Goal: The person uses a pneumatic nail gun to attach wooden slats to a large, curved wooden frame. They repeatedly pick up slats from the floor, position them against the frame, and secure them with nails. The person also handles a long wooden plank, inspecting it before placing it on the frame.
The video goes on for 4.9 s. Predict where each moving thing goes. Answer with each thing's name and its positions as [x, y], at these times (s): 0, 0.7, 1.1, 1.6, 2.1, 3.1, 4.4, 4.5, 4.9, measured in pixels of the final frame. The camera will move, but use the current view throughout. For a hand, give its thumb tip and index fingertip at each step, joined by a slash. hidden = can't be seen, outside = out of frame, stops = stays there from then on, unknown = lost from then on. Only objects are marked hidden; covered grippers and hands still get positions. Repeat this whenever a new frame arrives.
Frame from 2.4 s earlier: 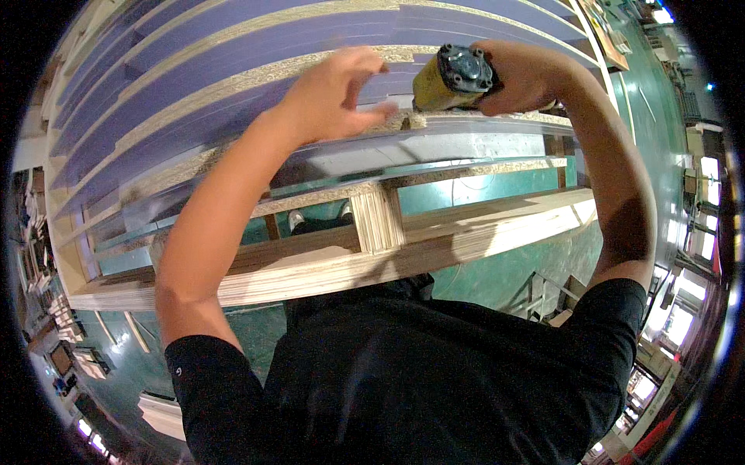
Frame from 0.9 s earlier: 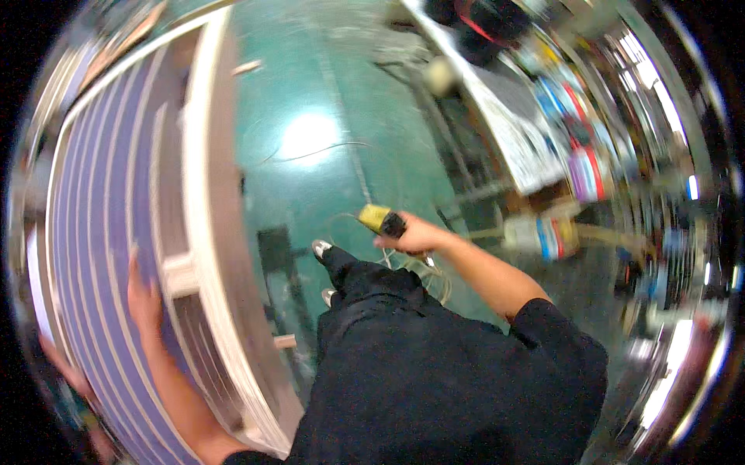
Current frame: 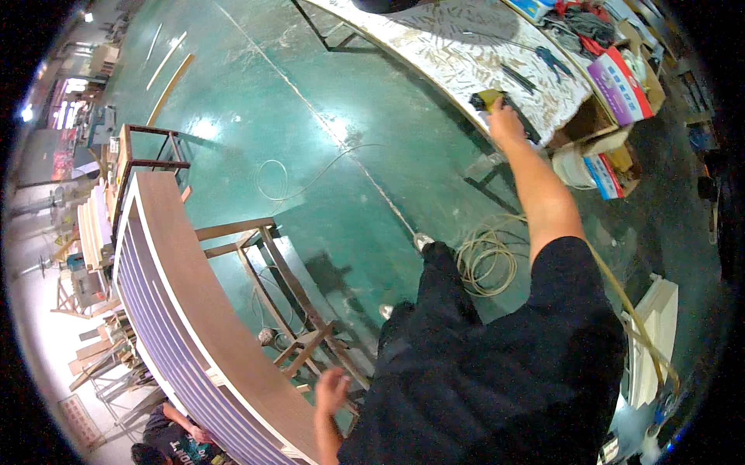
left hand: [346, 380]/[341, 372] [424, 375]/[421, 371] [477, 412]/[473, 411] [547, 384]/[546, 381] [553, 354]/[549, 351] [657, 328]/[652, 325] [637, 344]/[634, 341] [637, 343]/[634, 340] [646, 331]/[641, 329]
right hand: [488, 118]/[499, 99] [410, 237]/[399, 231] [415, 379]/[414, 378] [436, 421]/[434, 418] [554, 446]/[555, 444] [642, 335]/[637, 337] [640, 343]/[635, 343] stops

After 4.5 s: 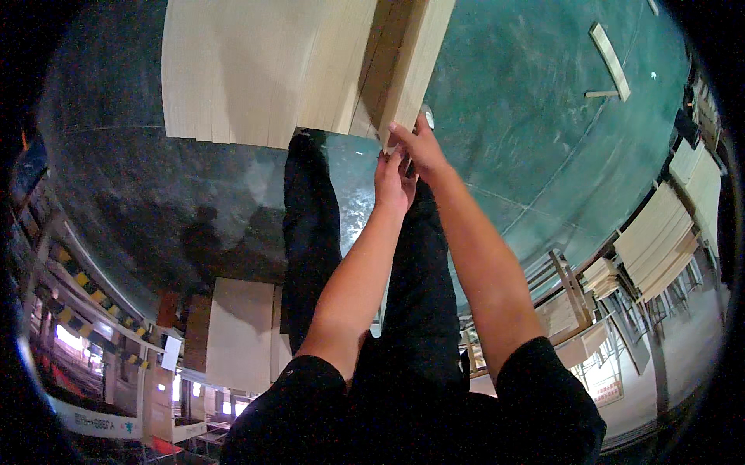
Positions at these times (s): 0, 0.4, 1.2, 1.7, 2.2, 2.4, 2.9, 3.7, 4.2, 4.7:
long bundle of plywood strips: [419, 52] [435, 52] [384, 226] [333, 352] [355, 340] [361, 339] [408, 346] [552, 344] [550, 377] [526, 379]
long bundle of plywood strips: [407, 50] [422, 49] [363, 219] [318, 348] [340, 337] [346, 337] [396, 347] [548, 348] [546, 383] [521, 383]
left hand: [399, 149]/[396, 141] [352, 156]/[356, 153] [351, 175]/[359, 164] [324, 172]/[350, 135] [412, 237]/[411, 196] [441, 259]/[430, 215] [537, 373]/[539, 329] [568, 399]/[577, 376] [554, 429]/[564, 418] [542, 427]/[552, 416]
right hand: [391, 125]/[399, 112] [398, 124]/[403, 108] [324, 358]/[335, 329] [322, 437]/[333, 414] [347, 421]/[349, 396] [344, 418]/[351, 393] [383, 386]/[392, 364] [509, 396]/[524, 379] [507, 408]/[520, 403] [490, 406]/[499, 402]

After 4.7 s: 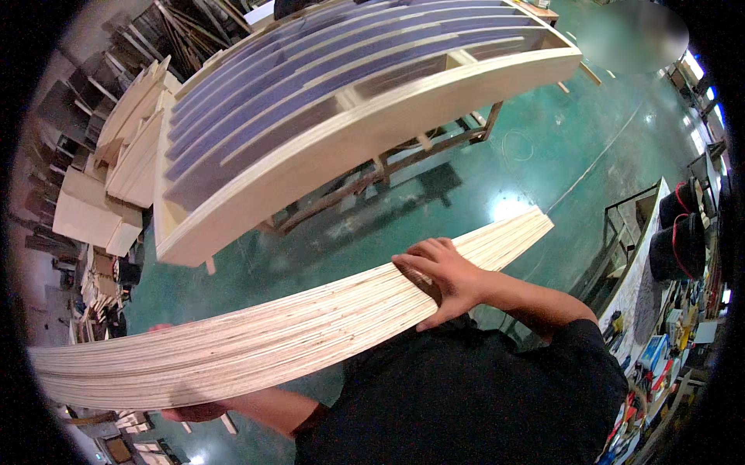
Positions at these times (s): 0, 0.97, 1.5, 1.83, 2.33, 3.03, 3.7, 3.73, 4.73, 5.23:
long bundle of plywood strips: [291, 320] [361, 142] [403, 121] [418, 117] [475, 103] [398, 128] [411, 136] [409, 137] [420, 132] [427, 114]
long bundle of plywood strips: [303, 355] [383, 135] [427, 107] [441, 101] [478, 131] [432, 142] [435, 165] [431, 167] [451, 168] [455, 149]
left hand: [163, 416]/[140, 345] [361, 151]/[341, 109] [403, 118]/[387, 91] [396, 117]/[390, 114] [399, 142]/[392, 156] [419, 141]/[416, 146] [417, 164]/[414, 173] [415, 166]/[413, 175] [415, 179]/[415, 181] [408, 160]/[404, 161]
right hand: [424, 327]/[397, 255] [541, 98]/[513, 61] [554, 79]/[524, 50] [551, 73]/[519, 49] [535, 81]/[506, 59] [518, 86]/[500, 60] [519, 87]/[512, 67] [518, 88]/[511, 68] [523, 86]/[516, 66] [530, 89]/[508, 58]

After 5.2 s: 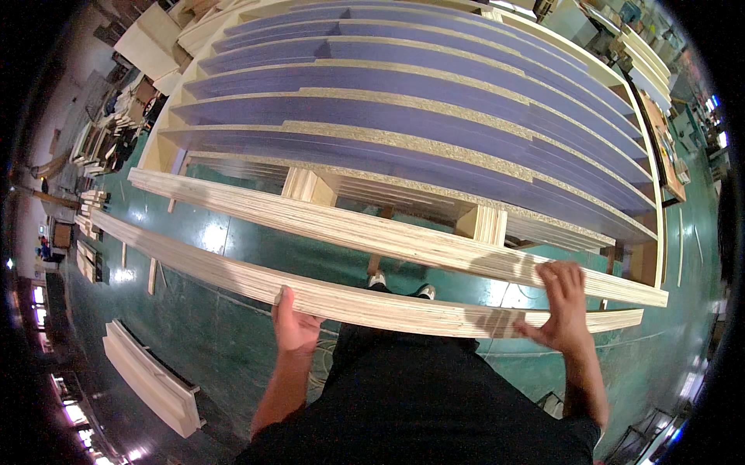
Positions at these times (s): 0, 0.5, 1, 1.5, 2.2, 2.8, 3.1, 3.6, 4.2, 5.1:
long bundle of plywood strips: [384, 236] [367, 246] stops
long bundle of plywood strips: [355, 307] [356, 275] [347, 228] [315, 233] [322, 238] [398, 108] [394, 55] [417, 18] [438, 12] [461, 1]
left hand: [283, 289]/[294, 278] [269, 251]/[296, 234] [263, 247]/[255, 226] [262, 228]/[248, 195] [266, 227]/[245, 199] [245, 162]/[228, 121] [317, 84]/[307, 54] [363, 28]/[355, 9] [358, 16]/[354, 7] [381, 35]/[380, 23]
right hand: [519, 323]/[539, 268] [513, 323]/[534, 296] [505, 294]/[524, 256] [512, 295]/[522, 269] [519, 293]/[520, 276] [534, 220]/[555, 179] [530, 140]/[539, 111] [519, 59]/[523, 48] [498, 42]/[510, 42] [469, 48]/[476, 42]

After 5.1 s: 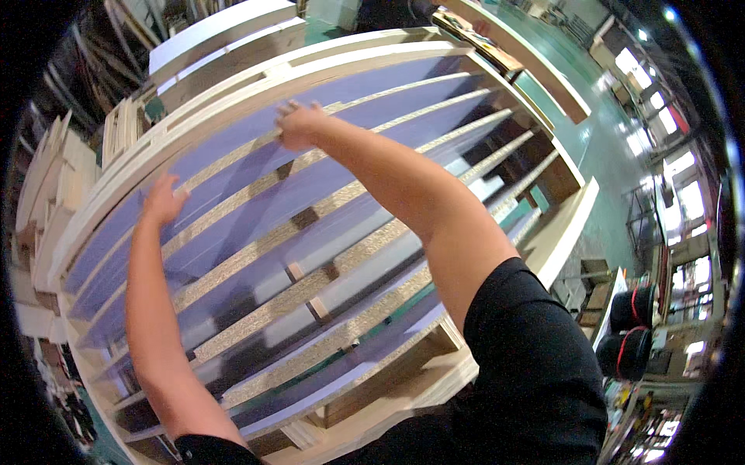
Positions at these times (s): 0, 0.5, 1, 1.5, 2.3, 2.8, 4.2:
long bundle of plywood strips: [407, 401] [407, 401] [386, 379] [351, 388] [376, 364] [365, 364] [351, 383]
shorter bundle of plywood strips: hidden hidden hidden [616, 226] [616, 226] [616, 226] [506, 158]
left hand: [186, 195]/[173, 178] [258, 435]/[235, 406] [315, 461]/[283, 439] [311, 448]/[292, 431] [308, 456]/[285, 441] [303, 455]/[282, 440] [298, 451]/[283, 450]
right hand: [280, 141]/[279, 122] [442, 295]/[425, 269] [456, 360]/[444, 333] [464, 350]/[462, 321] [455, 359]/[453, 328] [453, 362]/[451, 330] [571, 208]/[593, 181]

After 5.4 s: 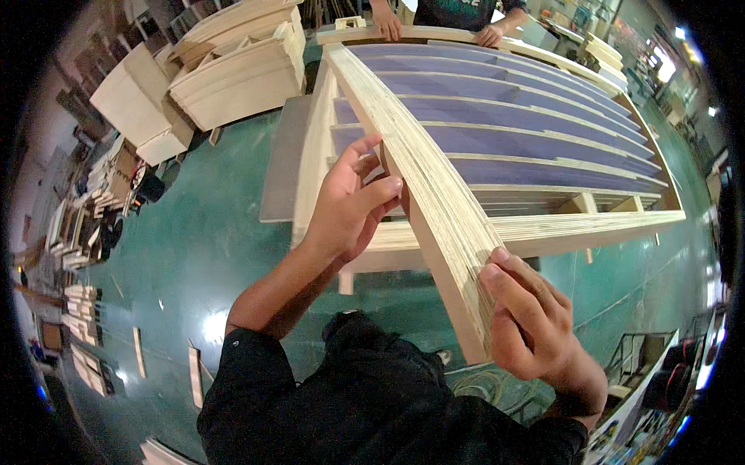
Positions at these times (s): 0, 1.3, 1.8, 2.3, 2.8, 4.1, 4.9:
yellow and black pneumatic nail gun: hidden hidden hidden hidden hidden [610, 427] [599, 371]
shorter bundle of plywood strips: [413, 169] [303, 123] [305, 119] [311, 121] [314, 127] hidden [311, 125]
left hand: [395, 179]/[383, 138] [299, 181]/[337, 177] [312, 170]/[331, 168] [308, 183]/[336, 179] [291, 186]/[325, 179] [499, 335]/[493, 335] [502, 360]/[495, 358]
right hand: [487, 317]/[497, 315] [317, 279]/[346, 223] [296, 248]/[331, 229] [305, 231]/[335, 227] [297, 232]/[328, 220] [604, 409]/[608, 413] [589, 377]/[597, 375]

